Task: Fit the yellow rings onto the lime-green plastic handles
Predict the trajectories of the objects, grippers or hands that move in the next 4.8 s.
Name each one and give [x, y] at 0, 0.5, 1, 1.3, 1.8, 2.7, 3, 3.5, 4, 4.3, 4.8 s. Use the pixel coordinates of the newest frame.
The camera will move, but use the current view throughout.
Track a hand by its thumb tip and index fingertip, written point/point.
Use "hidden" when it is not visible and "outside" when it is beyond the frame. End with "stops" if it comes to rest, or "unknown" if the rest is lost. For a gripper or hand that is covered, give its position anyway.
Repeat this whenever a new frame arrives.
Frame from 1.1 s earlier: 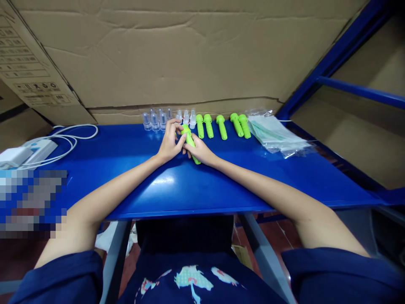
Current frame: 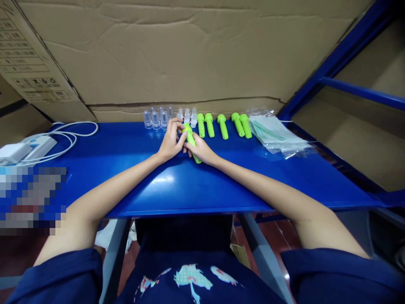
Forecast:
left hand: [187, 133]/[184, 129] [187, 133]/[184, 129] [187, 133]/[184, 129] [187, 133]/[184, 129] [187, 133]/[184, 129] [187, 132]/[184, 129] [187, 132]/[184, 129] [187, 133]/[183, 128] [183, 128]/[186, 123] stops
right hand: [182, 144]/[184, 138] [183, 143]/[184, 138] [183, 144]/[184, 138] [183, 144]/[184, 138] [183, 144]/[184, 138] [183, 145]/[184, 138] [183, 145]/[184, 138] [183, 144]/[183, 137] [183, 141]/[188, 134] [183, 137]/[191, 133] [184, 135]/[182, 137]

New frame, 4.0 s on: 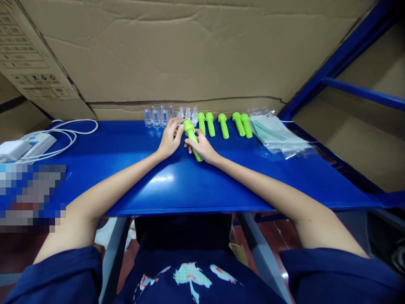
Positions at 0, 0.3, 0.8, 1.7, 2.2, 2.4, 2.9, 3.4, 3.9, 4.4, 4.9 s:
lime-green plastic handle: [193, 140] [193, 137] [192, 139] [192, 141] [192, 142] [193, 142] [203, 132] [198, 136] stops
yellow ring: [189, 128] [189, 125] [187, 127] [186, 129] [187, 130] [187, 130] [200, 120] [193, 126] [191, 126] stops
right hand: [184, 140]/[189, 133] [183, 136]/[191, 132] [184, 134]/[183, 136] [182, 134]/[182, 140] [182, 139]/[189, 128] [182, 139]/[189, 130] [193, 131]/[202, 119] [188, 139]/[194, 125] [191, 133]/[189, 124] [186, 141]/[189, 127] [186, 140]/[193, 132]

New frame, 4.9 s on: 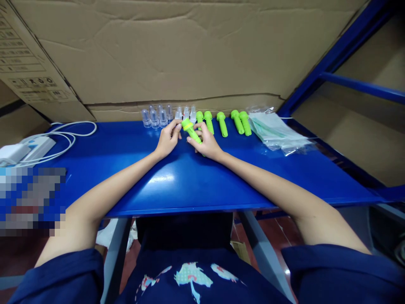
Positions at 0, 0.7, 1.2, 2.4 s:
right hand: [185, 139]/[191, 131] [190, 132]/[190, 135] [191, 131]/[192, 139] [187, 135]/[190, 128]

